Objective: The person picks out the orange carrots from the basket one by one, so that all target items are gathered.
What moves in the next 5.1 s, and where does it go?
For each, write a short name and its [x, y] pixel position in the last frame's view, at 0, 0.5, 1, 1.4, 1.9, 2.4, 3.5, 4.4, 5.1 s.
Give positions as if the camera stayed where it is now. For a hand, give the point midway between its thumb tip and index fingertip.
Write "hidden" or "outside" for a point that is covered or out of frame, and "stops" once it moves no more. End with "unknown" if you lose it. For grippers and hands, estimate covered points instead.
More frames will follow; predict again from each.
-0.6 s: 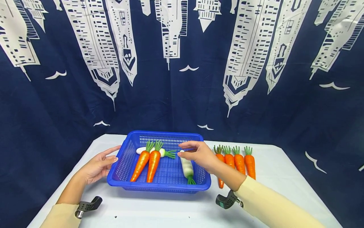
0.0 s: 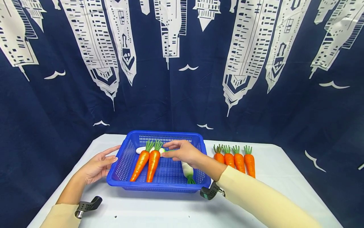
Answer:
orange carrot: [154, 162] [154, 162] [154, 162] [154, 162] [153, 163] [153, 163] [155, 158] [162, 153] [170, 154]
right hand: [166, 151] [158, 151] [156, 153] [156, 154] [155, 156] [154, 156] [157, 149] [163, 142] [171, 142]

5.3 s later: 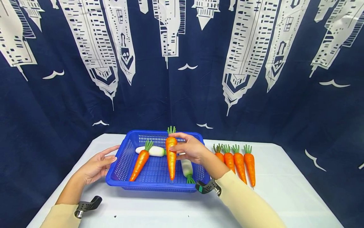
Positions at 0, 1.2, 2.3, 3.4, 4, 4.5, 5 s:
orange carrot: [171, 153] [191, 157] [208, 161] [233, 165] [246, 165] [257, 165] [260, 167]
right hand: [173, 142] [193, 144] [212, 149] [236, 153] [249, 153] [260, 154] [263, 157]

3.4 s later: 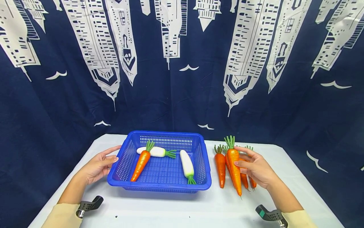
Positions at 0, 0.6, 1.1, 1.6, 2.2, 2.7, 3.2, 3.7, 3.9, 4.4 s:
orange carrot: [234, 166] [245, 166] [257, 166] [261, 168] [263, 167] [261, 167] stops
right hand: [237, 154] [250, 154] [261, 155] [264, 158] stops

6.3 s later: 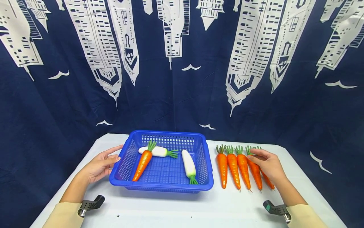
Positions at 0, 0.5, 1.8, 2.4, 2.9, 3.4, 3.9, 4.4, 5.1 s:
right hand: [252, 153] [239, 155] [207, 159] [192, 157] [178, 155] [167, 151] [156, 150] [151, 149] [149, 151]

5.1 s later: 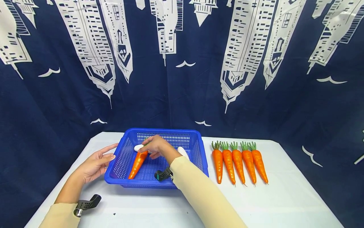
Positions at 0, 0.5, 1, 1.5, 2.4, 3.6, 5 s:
orange carrot: [139, 160] [139, 160] [139, 160] [140, 159] [143, 154] [158, 151] [181, 151]
right hand: [144, 148] [142, 152] [143, 153] [143, 151] [146, 145] [160, 139] [184, 140]

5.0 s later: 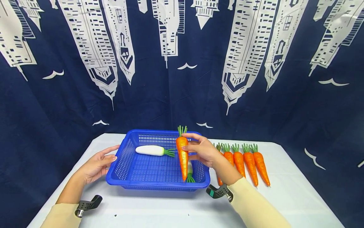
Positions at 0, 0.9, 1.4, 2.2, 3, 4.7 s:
orange carrot: [183, 153] [204, 154] [217, 157] [246, 161] [263, 165] [271, 165]
right hand: [186, 141] [208, 142] [221, 146] [249, 149] [266, 154] [272, 158]

